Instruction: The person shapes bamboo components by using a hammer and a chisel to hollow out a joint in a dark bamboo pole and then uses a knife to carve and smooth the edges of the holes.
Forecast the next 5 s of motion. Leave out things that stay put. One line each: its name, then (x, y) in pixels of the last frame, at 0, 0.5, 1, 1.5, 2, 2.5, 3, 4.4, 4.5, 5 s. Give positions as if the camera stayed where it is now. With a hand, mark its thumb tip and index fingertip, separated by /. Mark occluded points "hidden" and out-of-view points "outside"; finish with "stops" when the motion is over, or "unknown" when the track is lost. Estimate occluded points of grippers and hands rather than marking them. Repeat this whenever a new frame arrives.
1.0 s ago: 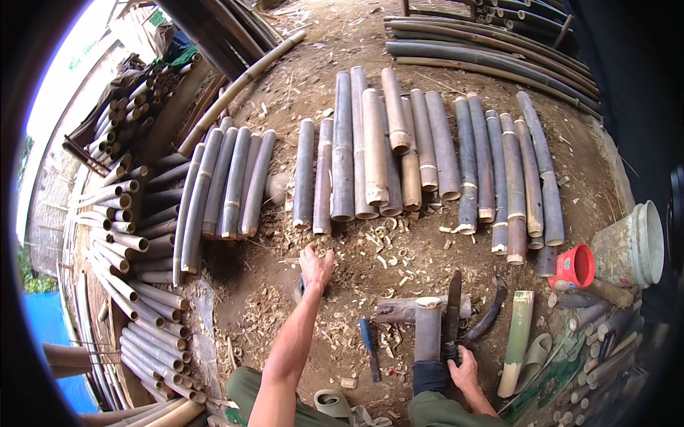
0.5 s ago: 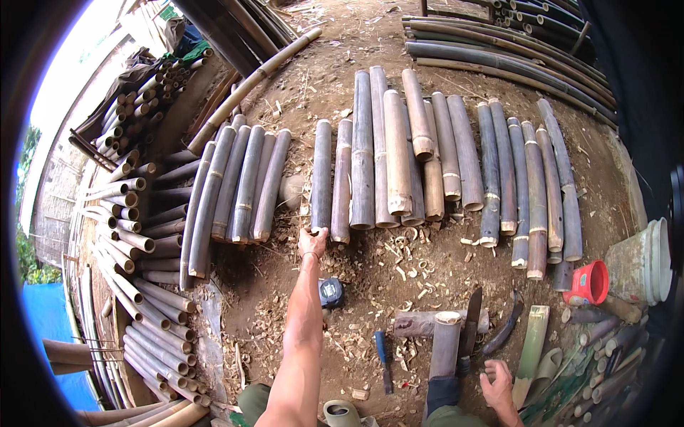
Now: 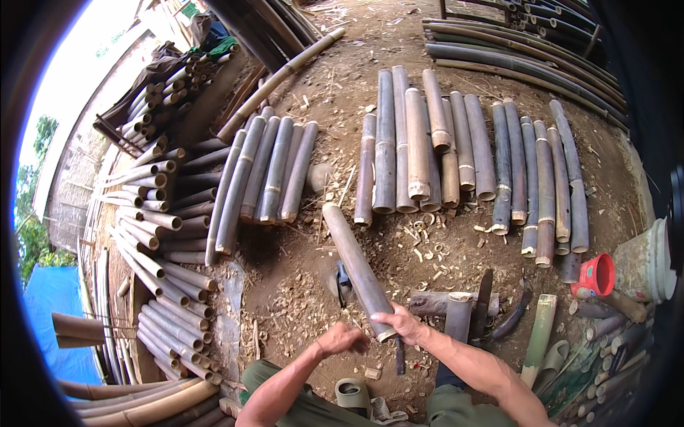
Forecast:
gray-brown bamboo tube: (359, 272) (392, 302) (439, 353) (507, 320) (491, 330) (484, 339) (382, 256) (374, 244) stops
large knife with wooden handle: (482, 305) (482, 305) (472, 314) (539, 304) (535, 323) (507, 330) (534, 305) (412, 298) stops
green bamboo mallet: (539, 339) (539, 339) (539, 339) (539, 339) (539, 339) (539, 339) (539, 339) (583, 295) (580, 292) (554, 289)
left hand: (360, 326)/(366, 330) (413, 296)/(392, 278) (426, 366)/(374, 319) (476, 400)/(417, 347) (466, 403)/(413, 347) (468, 405)/(422, 353) (405, 258)/(408, 223) (410, 303)/(379, 301) stops
right hand: (380, 316)/(369, 312) (449, 363)/(458, 343) (467, 357)/(477, 347) (520, 348)/(524, 335) (533, 351)/(532, 345) (516, 337)/(522, 331) (539, 345)/(549, 314) (561, 352)/(564, 315) (558, 352)/(560, 314) (532, 357)/(549, 306)

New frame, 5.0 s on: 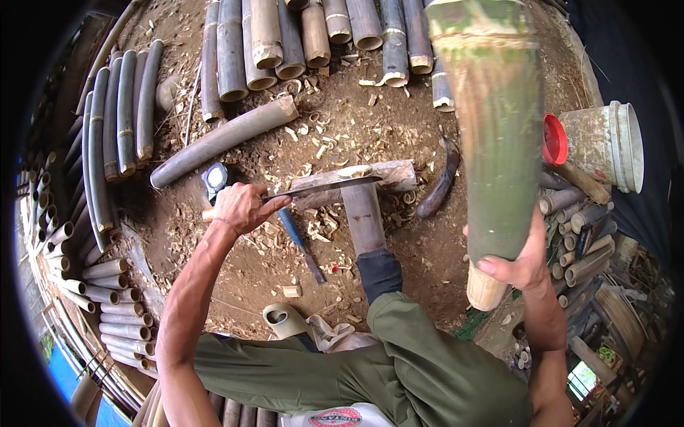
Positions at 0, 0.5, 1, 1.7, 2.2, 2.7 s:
large knife with wooden handle: (296, 192) (297, 191) (301, 190) (298, 163) (310, 240) (307, 239)
green bamboo mallet: (498, 149) (525, 113) (474, 137) (473, 154) (483, 175) (469, 169)
left hand: (289, 201)/(260, 205) (289, 200)/(262, 206) (296, 197)/(262, 207) (297, 168)/(255, 161) (283, 252)/(277, 248) (279, 252)/(275, 246)
right hand: (483, 261)/(495, 176) (457, 196)/(501, 121) (451, 212)/(475, 156) (465, 229)/(495, 157) (473, 247)/(493, 180) (469, 248)/(487, 173)

